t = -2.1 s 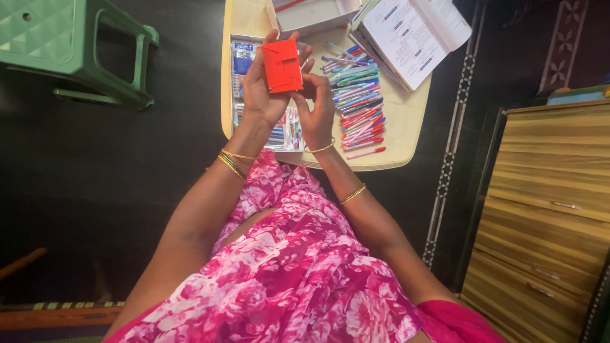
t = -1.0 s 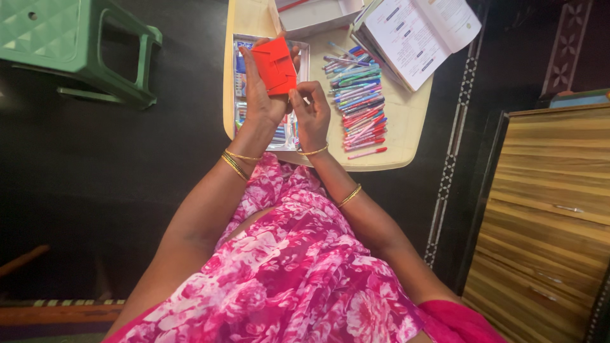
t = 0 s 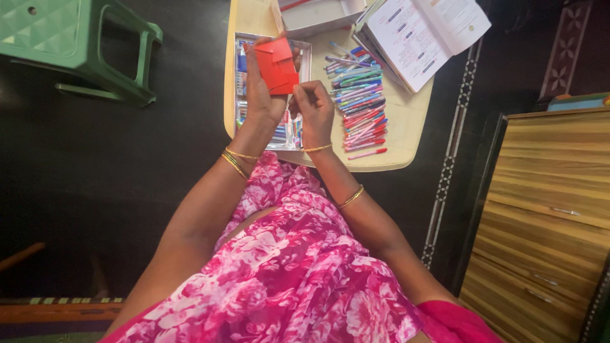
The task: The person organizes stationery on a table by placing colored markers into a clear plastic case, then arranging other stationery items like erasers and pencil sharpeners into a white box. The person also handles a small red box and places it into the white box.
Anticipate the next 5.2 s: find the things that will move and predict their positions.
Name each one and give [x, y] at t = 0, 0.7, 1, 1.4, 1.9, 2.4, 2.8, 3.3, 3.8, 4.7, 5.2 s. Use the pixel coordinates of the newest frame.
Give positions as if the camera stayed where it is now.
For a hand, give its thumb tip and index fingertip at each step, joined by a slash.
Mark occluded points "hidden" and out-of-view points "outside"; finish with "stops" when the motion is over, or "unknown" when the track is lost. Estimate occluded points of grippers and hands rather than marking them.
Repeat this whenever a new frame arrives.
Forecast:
left hand: [246, 47]/[268, 42] [251, 46]/[270, 42] [248, 46]/[269, 42] [248, 46]/[275, 40] [246, 46]/[269, 40] [244, 45]/[267, 43] [246, 43]/[268, 42] [249, 42]/[271, 44] [255, 43]/[275, 45] [267, 51]/[283, 40] [278, 84]/[273, 40]
right hand: [297, 88]/[296, 91] [293, 88]/[300, 86] [291, 92]/[296, 87] [285, 93]/[296, 86] [280, 95]/[285, 93] [282, 95]/[290, 86] [284, 95]/[294, 83] [286, 96]/[291, 75] [286, 93]/[299, 65] [296, 86]/[302, 67] [302, 98]/[311, 73]

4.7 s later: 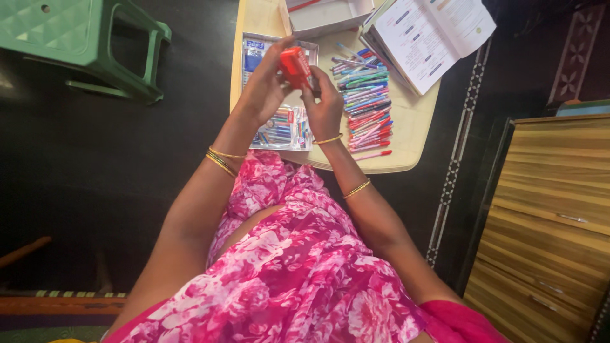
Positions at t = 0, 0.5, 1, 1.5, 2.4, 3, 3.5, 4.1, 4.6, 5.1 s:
small red and white eraser box: [296, 68] [293, 72] [287, 68] [282, 67] [283, 63] [283, 64] [283, 63] [280, 63] [283, 69] [278, 65]
left hand: [275, 51]/[291, 40] [285, 84]/[282, 40] [280, 80]/[274, 29] [282, 66]/[268, 32] [268, 54]/[268, 34] [268, 54]/[266, 33] [268, 54]/[264, 31] [275, 57]/[266, 30] [282, 70]/[276, 34] [279, 61]/[267, 33]
right hand: [303, 86]/[310, 68] [309, 98]/[318, 74] [308, 91]/[314, 79] [301, 91]/[307, 76] [302, 84]/[314, 73] [295, 89]/[304, 69] [294, 93]/[301, 85] [296, 95]/[302, 84] [307, 84]/[306, 71] [297, 101]/[304, 78]

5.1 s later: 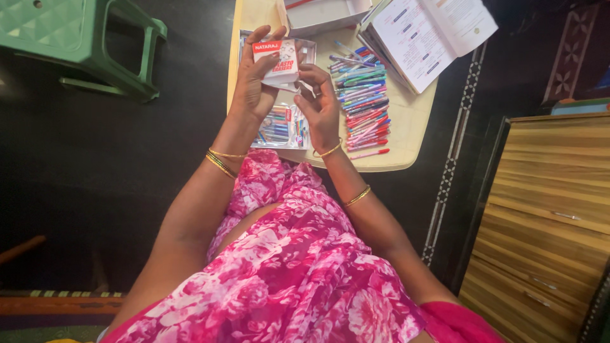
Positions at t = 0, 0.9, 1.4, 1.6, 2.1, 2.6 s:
right hand: [296, 98]/[304, 76] [299, 87]/[305, 80] [294, 87]/[306, 76] [294, 85]/[302, 80] [295, 86]/[302, 76] [303, 83]/[302, 78]

